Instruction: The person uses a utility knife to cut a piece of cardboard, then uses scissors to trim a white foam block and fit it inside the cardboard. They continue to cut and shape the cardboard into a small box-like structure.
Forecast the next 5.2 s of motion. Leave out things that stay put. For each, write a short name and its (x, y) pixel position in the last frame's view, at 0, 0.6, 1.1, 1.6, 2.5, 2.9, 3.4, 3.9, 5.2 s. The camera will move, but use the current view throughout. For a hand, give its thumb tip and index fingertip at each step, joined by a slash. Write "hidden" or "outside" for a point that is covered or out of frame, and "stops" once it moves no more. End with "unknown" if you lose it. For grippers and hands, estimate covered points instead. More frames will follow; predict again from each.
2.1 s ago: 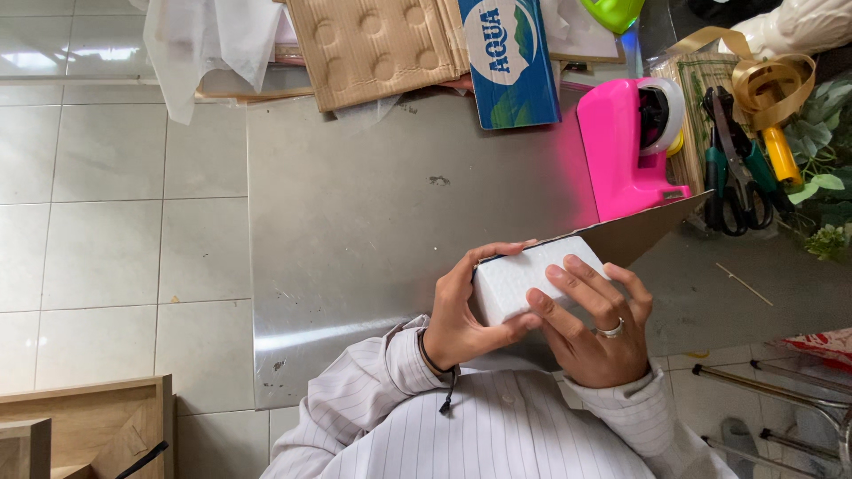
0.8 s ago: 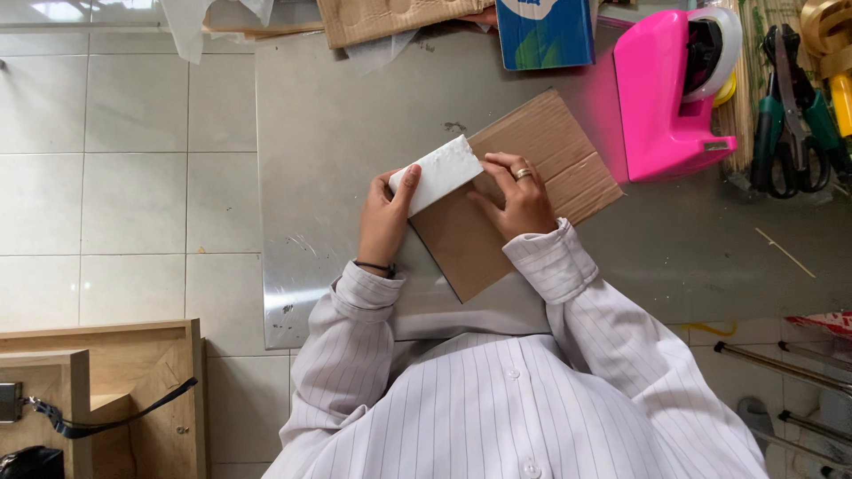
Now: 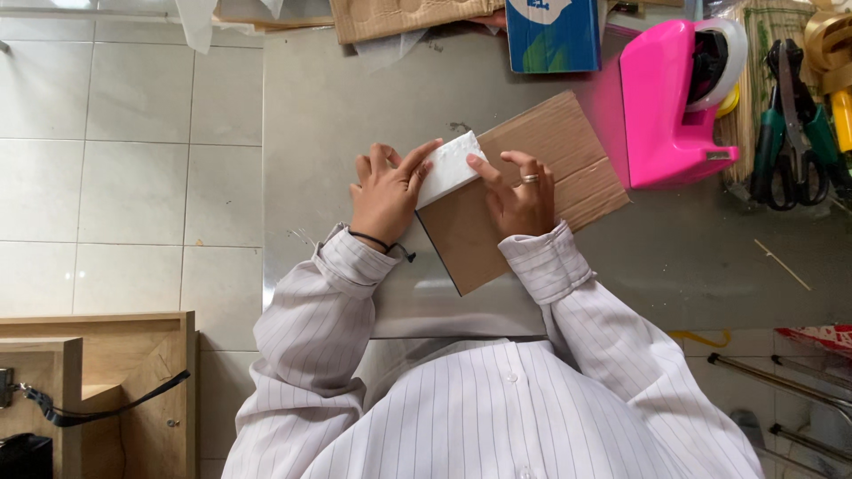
white foam block: (446, 168) (460, 163) (453, 170) (453, 169) (439, 173) (438, 169) (437, 179) (434, 181) (460, 168)
brown cardboard piece: (522, 189) (522, 189) (522, 189) (522, 189) (522, 189) (522, 189) (507, 211) (502, 205) (515, 191)
black-handled scissors: (793, 137) (793, 137) (799, 125) (789, 186) (515, 179) (517, 149) (507, 141) (500, 140) (491, 148)
left hand: (430, 169)/(433, 153) (448, 130)/(420, 123) (437, 139)/(428, 158) (441, 136)/(431, 152) (384, 127)/(392, 139) (403, 219)/(385, 189) (413, 222)/(389, 188) (417, 224)/(390, 191) (465, 202)/(441, 140)
right hand: (492, 189)/(473, 167) (501, 198)/(481, 178) (799, 130)/(828, 109) (743, 164)/(748, 155) (468, 180)/(492, 155) (465, 164)/(469, 148) (460, 165)/(465, 151) (454, 166)/(458, 149) (454, 166)/(466, 149)

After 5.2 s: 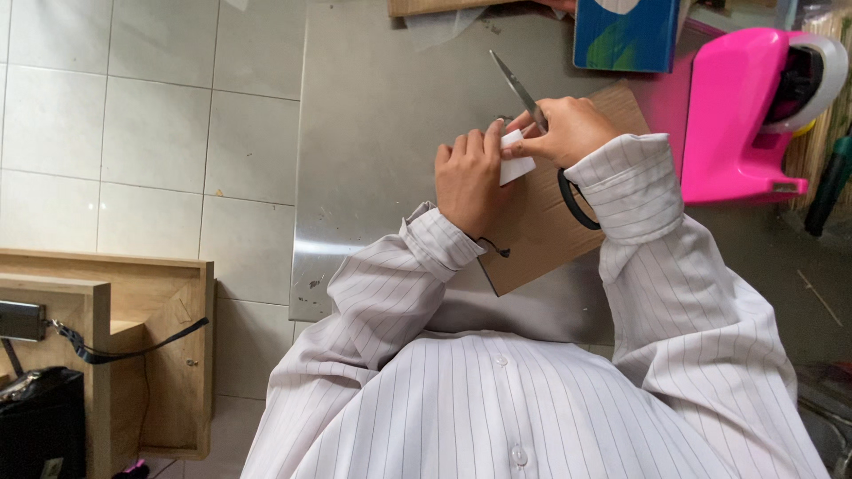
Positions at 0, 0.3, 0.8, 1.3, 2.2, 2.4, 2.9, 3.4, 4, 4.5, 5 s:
brown cardboard piece: (552, 197) (552, 197) (552, 197) (552, 197) (552, 197) (552, 197) (552, 197) (552, 197) (552, 197) (567, 182) (531, 207)
black-handled scissors: (547, 140) (609, 181) (584, 239) (566, 233) (568, 261) (575, 271) (595, 310) (671, 379) (777, 280) (774, 289) (774, 289)
left hand: (512, 194)/(498, 127) (508, 190)/(494, 149) (505, 192)/(495, 147) (509, 192)/(501, 145) (502, 178)/(499, 143) (496, 179)/(498, 145) (494, 180)/(497, 148) (503, 177)/(498, 148) (508, 176)/(494, 152) (513, 187)/(493, 153) (489, 157)/(494, 151)
right hand: (508, 157)/(521, 138) (598, 142)/(576, 146) (619, 217)/(602, 191) (560, 209)/(552, 174) (550, 223)/(542, 210) (555, 233)/(547, 221) (573, 271)/(564, 260) (655, 340)/(654, 314) (753, 240)/(735, 212) (602, 136)/(657, 108) (568, 161)/(579, 153)

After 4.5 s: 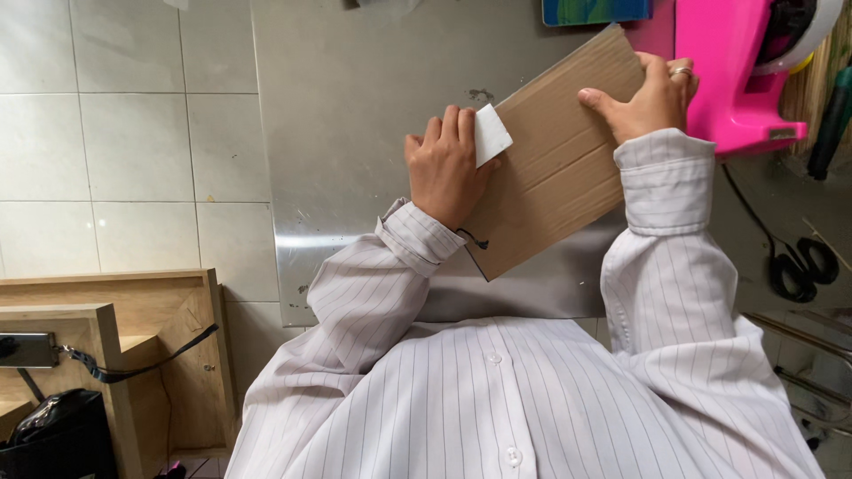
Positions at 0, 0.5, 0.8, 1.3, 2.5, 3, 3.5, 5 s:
white foam block: (487, 136) (493, 134) (491, 136) (482, 142) (485, 154) (491, 169) (505, 170) (520, 154)
brown cardboard piece: (552, 153) (512, 187) (512, 190) (503, 192) (583, 139) (581, 139) (580, 137) (538, 214)
left hand: (494, 166)/(468, 133) (463, 138)/(468, 131) (497, 147)/(489, 89) (491, 139)/(497, 97) (514, 129)/(512, 100) (525, 153)/(513, 113) (527, 148)/(515, 123) (527, 107)/(551, 147)
right hand: (585, 100)/(642, 61) (541, 137)/(552, 129) (537, 152)/(540, 138) (531, 152)/(541, 135) (545, 271)/(515, 264) (524, 241)/(510, 233) (506, 220)/(498, 195) (530, 207)/(545, 170)

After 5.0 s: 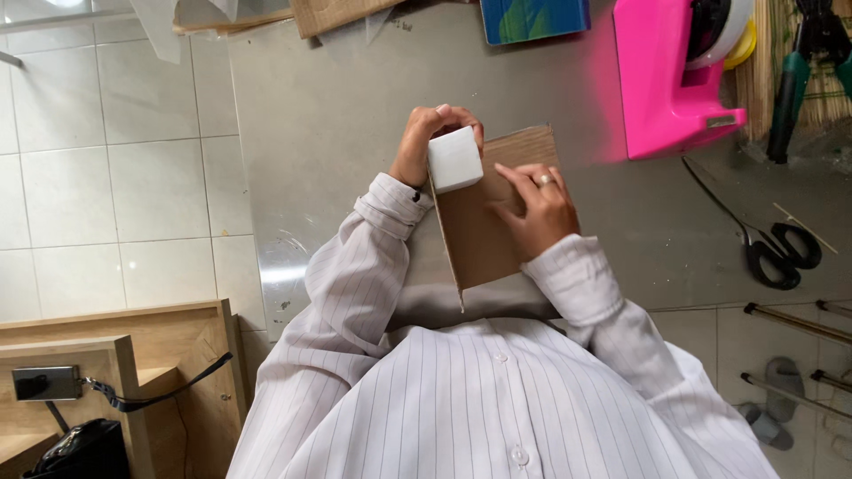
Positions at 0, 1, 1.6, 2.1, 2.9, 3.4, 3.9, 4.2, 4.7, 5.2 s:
brown cardboard piece: (493, 217) (497, 222) (501, 226) (513, 214) (495, 204) (498, 189) (505, 184) stops
black-handled scissors: (750, 230) (750, 230) (750, 230) (748, 223) (534, 237) (514, 226) (526, 256) (528, 263) (546, 292) (574, 340)
left hand: (452, 117)/(484, 151) (427, 159)/(443, 130) (462, 159)/(446, 139) (452, 159)/(445, 143) (455, 155)/(451, 142) (459, 155)/(451, 139) (464, 152)/(454, 138) stops
right hand: (489, 211)/(497, 175) (456, 201)/(470, 157) (487, 202)/(491, 139) (733, 229)/(741, 210) (525, 216)/(511, 177) (485, 182)/(484, 186) (505, 220)/(496, 212) (511, 234)/(501, 224) (526, 260)/(516, 248) (552, 306)/(539, 292)

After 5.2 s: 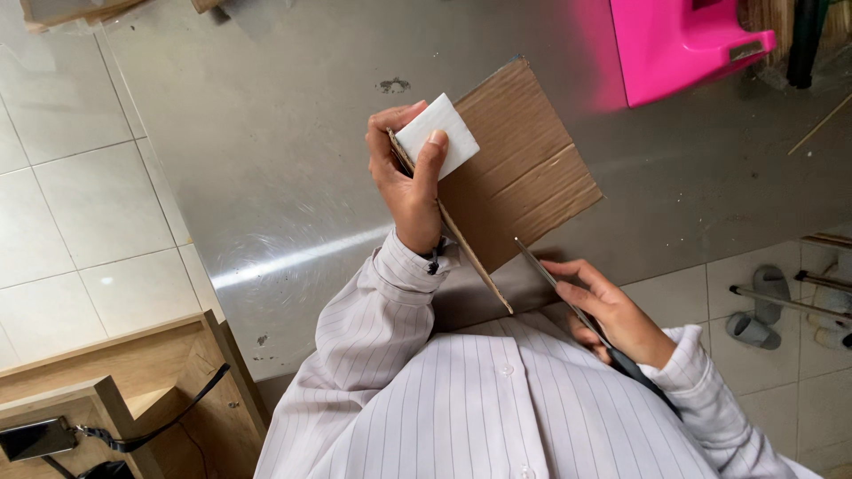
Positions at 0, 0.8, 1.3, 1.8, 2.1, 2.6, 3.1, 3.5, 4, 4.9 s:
white foam block: (437, 137) (435, 136) (434, 142) (442, 136) (439, 139) (457, 164) (508, 322) (538, 277) (479, 298) (470, 129)
brown cardboard piece: (502, 173) (503, 187) (497, 184) (503, 182) (485, 213) (517, 215) (496, 234) (506, 173) (472, 235) (496, 251)
black-handled scissors: (592, 326) (673, 199) (672, 226) stops
left hand: (446, 139)/(421, 118) (443, 143)/(418, 126) (442, 142)/(419, 129) (455, 136)/(427, 124) (448, 134)/(420, 102) (483, 283)/(428, 162) (496, 423)/(429, 283) (508, 340)/(463, 266) (506, 372)/(397, 253) (451, 216)/(447, 144)
right hand: (563, 290)/(545, 274) (652, 179)/(669, 157) (537, 129)/(575, 87) (530, 137)/(552, 116) (507, 155)/(507, 151) (492, 236)/(539, 138) (556, 320)/(605, 198) (634, 277)/(642, 178) (570, 357)/(660, 212) (712, 220)/(762, 155)

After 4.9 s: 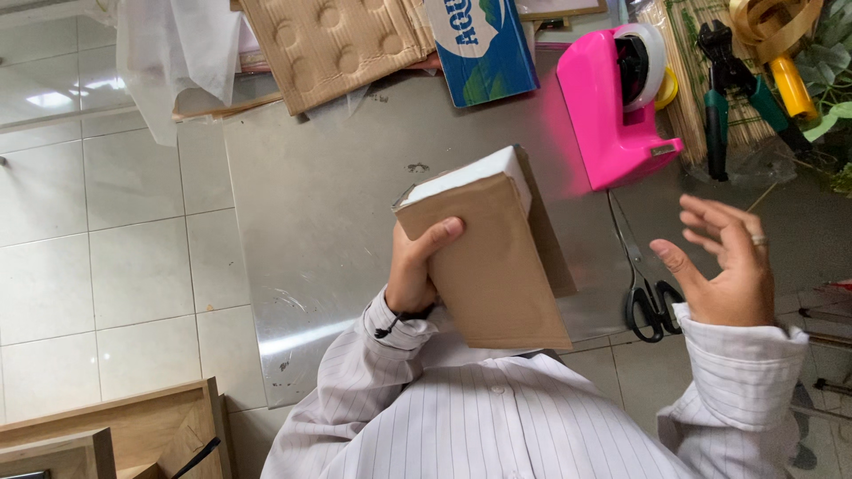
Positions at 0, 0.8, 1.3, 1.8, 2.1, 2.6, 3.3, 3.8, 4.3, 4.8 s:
white foam block: (473, 178) (571, 223) (590, 259) (606, 248) (596, 279) (597, 294) (596, 294) (591, 296) (466, 78) (526, 164)
brown cardboard piece: (490, 263) (478, 198) (480, 223) (487, 213) (479, 240) (485, 257) (483, 263) (481, 263) (500, 179) (572, 231)
black-handled scissors: (638, 275) (622, 274) (679, 282) (613, 290) (618, 305) (618, 313) (615, 309) (615, 310) (667, 268) (629, 162)
left hand: (458, 230)/(458, 191) (477, 331)/(500, 318) (506, 373)/(543, 360) (543, 367)/(566, 344) (540, 387)/(563, 367) (542, 410)/(569, 383) (552, 416)/(575, 391) (536, 417)/(569, 391) (446, 167)/(413, 138) (554, 205)/(503, 174)
right hand: (655, 260)/(680, 212) (639, 325)/(647, 285) (655, 345)/(656, 298) (641, 375)/(623, 305) (652, 360)/(636, 325) (654, 354)/(654, 335) (631, 352)/(649, 326) (624, 358)/(639, 325) (645, 311)/(661, 274) (599, 212)/(628, 181)

